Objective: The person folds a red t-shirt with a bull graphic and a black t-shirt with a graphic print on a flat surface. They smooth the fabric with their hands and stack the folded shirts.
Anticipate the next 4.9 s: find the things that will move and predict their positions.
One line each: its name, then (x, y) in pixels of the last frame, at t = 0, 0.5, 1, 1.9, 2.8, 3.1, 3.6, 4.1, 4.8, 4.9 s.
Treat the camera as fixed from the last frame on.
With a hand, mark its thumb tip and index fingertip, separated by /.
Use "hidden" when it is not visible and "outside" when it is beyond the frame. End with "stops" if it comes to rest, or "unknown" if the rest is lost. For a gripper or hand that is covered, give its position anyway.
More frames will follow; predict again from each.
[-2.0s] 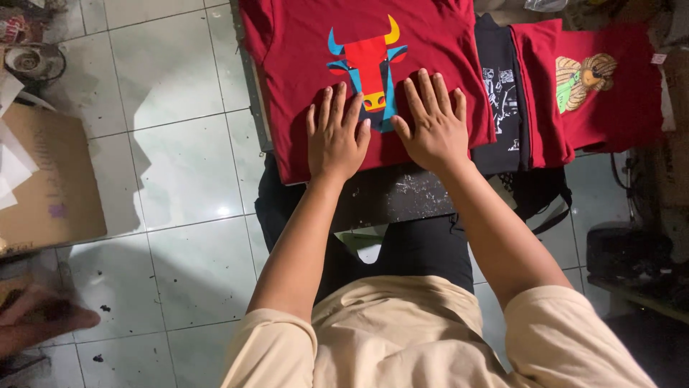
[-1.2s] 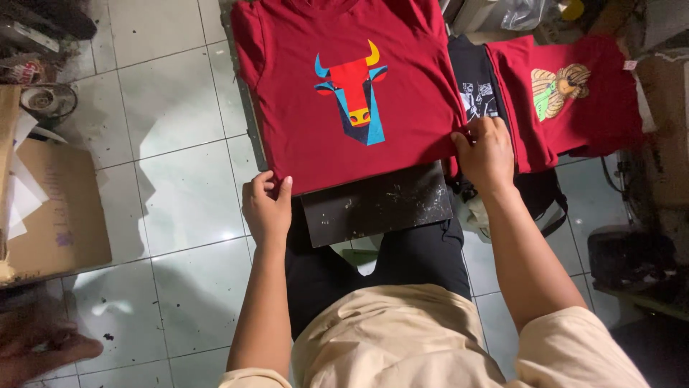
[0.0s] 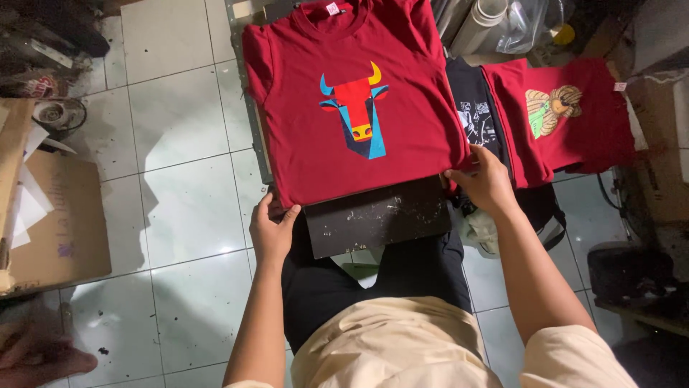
red t-shirt with bull graphic: (356, 102) (357, 101) (354, 86) (357, 40) (338, 29) (445, 33) stops
reddish-brown press pad board: hidden hidden hidden hidden (334, 13) outside outside outside hidden hidden
left hand: (297, 206)/(272, 194) (301, 208)/(275, 199) (297, 195)/(275, 186) (297, 145)/(270, 116) (340, 143)/(334, 110) (333, 145)/(330, 108) outside unknown
right hand: (448, 177)/(467, 148) (447, 180)/(468, 149) (445, 165)/(462, 137) (445, 69)/(435, 71) (388, 144)/(373, 102) (381, 133)/(374, 99) outside unknown

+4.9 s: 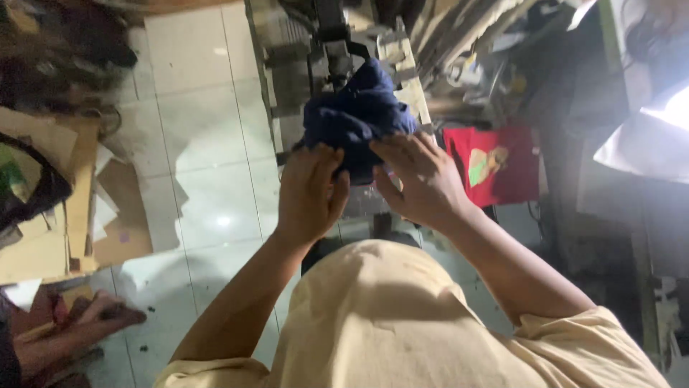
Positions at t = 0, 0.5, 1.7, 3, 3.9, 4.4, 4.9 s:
heat press lid with blue cloth-wrapped handle: (355, 119) (356, 142) (355, 140) (355, 136) (354, 132) (354, 133) (350, 84)
left hand: (347, 173)/(344, 152) (354, 207)/(351, 196) (354, 206)/(350, 199) (353, 206)/(350, 199) (353, 203)/(348, 196) (349, 205)/(347, 190) (339, 123)/(330, 87)
right hand: (374, 169)/(370, 147) (373, 194)/(369, 192) (368, 202)/(370, 193) (368, 203)/(370, 193) (369, 201)/(367, 189) (372, 201)/(367, 187) (376, 119)/(385, 79)

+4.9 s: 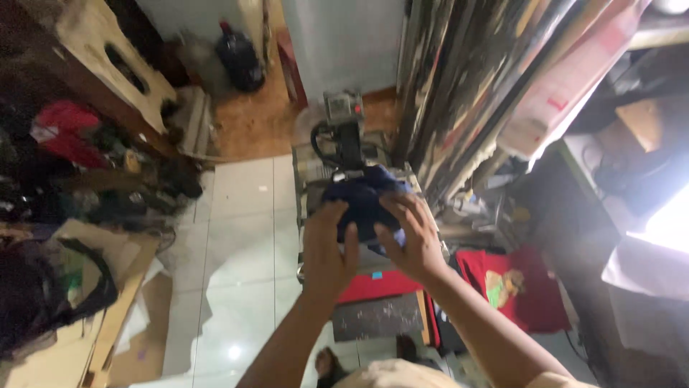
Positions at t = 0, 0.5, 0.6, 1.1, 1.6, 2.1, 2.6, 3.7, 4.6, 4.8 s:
red t-shirt with bull graphic: (377, 283) (377, 283) (377, 283) (377, 283) (377, 283) (365, 252) (368, 263) (372, 285) (373, 298) (371, 303)
heat press lid with blue cloth-wrapped handle: (366, 210) (365, 176) (365, 179) (315, 235) (315, 235) (315, 235) (315, 235) hidden hidden hidden
left hand: (352, 226)/(347, 204) (339, 131)/(331, 110) (337, 131)/(333, 111) (336, 179)/(317, 151) (353, 292)/(351, 286) (327, 290)/(308, 286) (331, 310)/(321, 313) (322, 313)/(315, 314) (333, 323)/(325, 321) (333, 324)/(328, 325)
right hand: (378, 226)/(382, 201) (367, 132)/(377, 104) (369, 133)/(375, 102) (388, 171)/(393, 144) (371, 285)/(367, 273) (414, 273)/(427, 261) (416, 292)/(428, 290) (427, 302)/(434, 299) (423, 314)/(429, 310) (422, 315)/(430, 312)

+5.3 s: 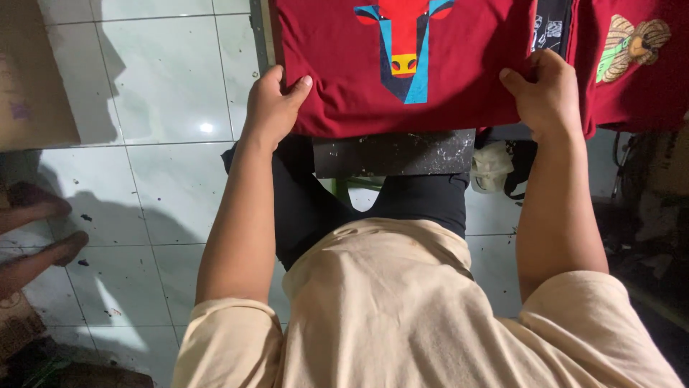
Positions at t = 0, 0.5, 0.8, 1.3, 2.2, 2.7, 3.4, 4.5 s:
red t-shirt with bull graphic: (403, 38) (401, 38) (402, 33) (411, 24) outside (644, 70) stops
black t-shirt with graphic print: (551, 30) (551, 30) (551, 30) (551, 30) (551, 30) (617, 42) (614, 29) outside
left hand: (307, 78)/(289, 94) (306, 79)/(297, 90) (309, 78)/(302, 84) (304, 55)/(298, 72) outside outside (574, 17)/(586, 5) (680, 38)/(665, 23)
right hand: (505, 72)/(521, 75) (502, 73)/(521, 77) (503, 72)/(520, 77) (539, 55)/(550, 63) outside (590, 142)/(596, 142) (504, 89)/(522, 88) (648, 101)/outside

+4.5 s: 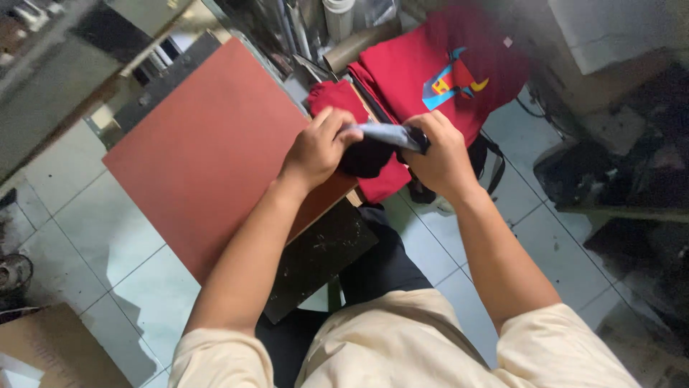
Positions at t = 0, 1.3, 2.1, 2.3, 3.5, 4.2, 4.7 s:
black t-shirt with graphic print: (377, 143) (244, 231) (253, 223) (255, 222) (183, 223) (213, 183) (216, 197)
left hand: (358, 135)/(351, 128) (204, 257)/(184, 247) (218, 235)/(201, 220) (222, 239)/(212, 229) (104, 237)/(47, 231) (190, 246)/(195, 246) (192, 266)/(195, 262)
right hand: (404, 150)/(404, 125) (298, 191)/(290, 180) (276, 190)/(264, 174) (280, 188)/(277, 174) (246, 120)/(225, 80) (285, 171)/(295, 161) (279, 186)/(291, 187)

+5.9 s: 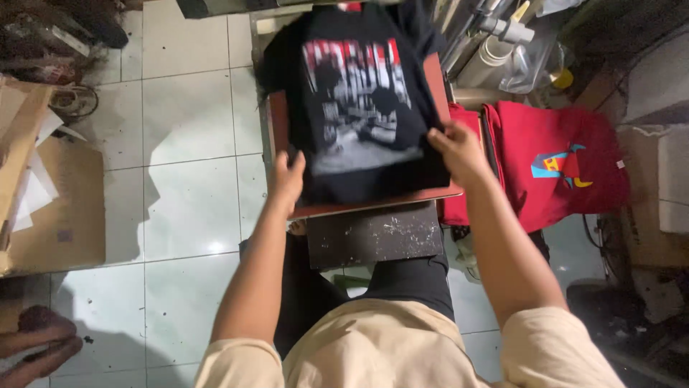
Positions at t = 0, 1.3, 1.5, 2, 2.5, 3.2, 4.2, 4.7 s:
black t-shirt with graphic print: (358, 108) (362, 122) (362, 125) (362, 126) (365, 127) (365, 123) (358, 80) (359, 80)
reddish-brown press pad board: (361, 121) (361, 121) (361, 121) (363, 130) (367, 133) (366, 121) (364, 79) (364, 81)
left hand: (300, 153)/(291, 155) (324, 194)/(313, 166) (338, 213)/(325, 187) (311, 194)/(285, 174) (307, 213)/(280, 193) (308, 220)/(279, 198) (303, 167)/(276, 149) (333, 173)/(326, 145)
right hand: (428, 132)/(434, 129) (422, 176)/(430, 149) (417, 194)/(428, 170) (440, 177)/(460, 155) (442, 193)/(463, 174) (447, 203)/(464, 176) (435, 150)/(450, 123) (397, 163)/(402, 131)

